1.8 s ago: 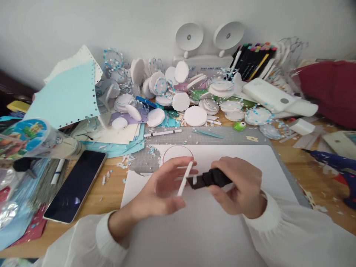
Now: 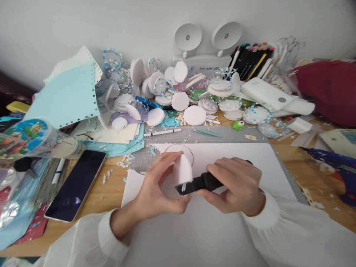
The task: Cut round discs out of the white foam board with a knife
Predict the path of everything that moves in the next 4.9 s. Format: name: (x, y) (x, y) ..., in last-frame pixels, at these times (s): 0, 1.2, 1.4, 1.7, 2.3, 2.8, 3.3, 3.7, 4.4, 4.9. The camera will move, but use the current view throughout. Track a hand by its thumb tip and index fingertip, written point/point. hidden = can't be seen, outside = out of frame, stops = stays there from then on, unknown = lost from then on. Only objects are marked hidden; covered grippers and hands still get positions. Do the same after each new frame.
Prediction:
white foam disc: (183, 174) (175, 177) (173, 180) (173, 184) (180, 177) (181, 180) (178, 178) (176, 179) (179, 191) (175, 184)
black utility knife: (208, 180) (222, 159) (220, 160) (218, 160) (215, 163) (210, 186) (207, 185) (209, 182) (214, 157) (218, 150)
left hand: (185, 197)/(185, 156) (161, 162)/(191, 159) (163, 155)/(190, 164) (166, 160)/(190, 174) (176, 182)/(195, 166) (193, 217)/(187, 155) (188, 200)/(182, 156) (186, 203)/(180, 158) (183, 212)/(185, 165) (167, 163)/(193, 164)
right hand: (199, 189)/(207, 175) (215, 162)/(218, 162) (213, 163)/(216, 163) (211, 162)/(215, 162) (209, 168)/(213, 164) (201, 197)/(206, 180) (197, 195)/(204, 179) (200, 192)/(206, 177) (205, 164)/(212, 163) (210, 152)/(216, 156)

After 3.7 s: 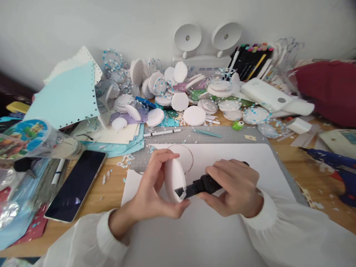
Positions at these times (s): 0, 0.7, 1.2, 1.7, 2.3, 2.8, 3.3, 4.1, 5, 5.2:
white foam disc: (175, 179) (178, 192) (174, 185) (194, 198) (193, 199) (209, 179) (207, 176) stops
black utility knife: (208, 182) (214, 158) (218, 150) (207, 150) (221, 186) (219, 172) stops
smartphone: (76, 185) (76, 185) (76, 185) (76, 185) (76, 185) (78, 181) (85, 176) (87, 180) stops
left hand: (186, 203)/(180, 158) (182, 212)/(185, 165) (166, 163)/(192, 164) (190, 184)/(199, 180) (183, 183)/(186, 178) (86, 182)/(60, 169) (101, 171)/(75, 158) (62, 175)/(87, 168) (46, 201)/(74, 186) (50, 201)/(76, 187)
right hand: (200, 192)/(206, 178) (205, 165)/(212, 163) (210, 152)/(216, 156) (201, 152)/(208, 152) (208, 197)/(222, 195) (227, 181)/(226, 181) stops

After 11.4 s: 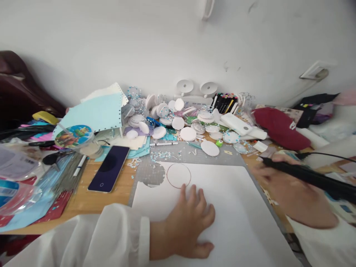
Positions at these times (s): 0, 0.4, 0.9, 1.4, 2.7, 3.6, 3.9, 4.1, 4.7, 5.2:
long black pen-style foam cutter: (309, 177) (211, 149) (202, 152) hidden (211, 156) (214, 155) (214, 155) (214, 156) (216, 158) (217, 157)
white foam board sheet: (205, 226) (198, 212) stops
left hand: (214, 250)/(212, 208) (210, 227)/(211, 203) (208, 206)/(208, 199) (207, 208)/(208, 199) (207, 210)/(208, 201) stops
right hand: (285, 165)/(266, 162) (200, 145)/(193, 142) (191, 152)/(187, 148) unknown

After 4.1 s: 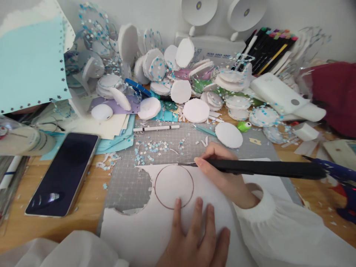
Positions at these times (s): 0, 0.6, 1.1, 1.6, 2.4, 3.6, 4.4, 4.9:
long black pen-style foam cutter: (255, 168) (259, 173) (262, 173) (256, 153) (212, 135) (218, 137) stops
right hand: (196, 158)/(208, 167) (195, 160)/(210, 172) (197, 158)/(212, 171) (207, 148)/(215, 156) (176, 150)/(181, 156) stops

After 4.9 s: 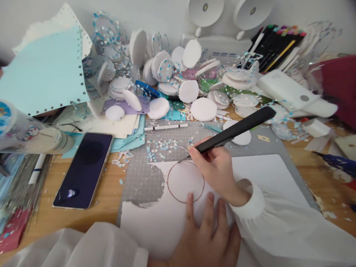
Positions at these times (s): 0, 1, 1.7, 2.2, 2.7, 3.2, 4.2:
long black pen-style foam cutter: (230, 133) (240, 132) (223, 130) (221, 130) (220, 131) (220, 132) (217, 131)
right hand: (189, 148)/(194, 154) (197, 145)/(204, 155) (188, 146)/(194, 150) (183, 149)/(189, 150) (181, 152)/(188, 153) (181, 156)/(190, 158) (186, 148)/(192, 147)

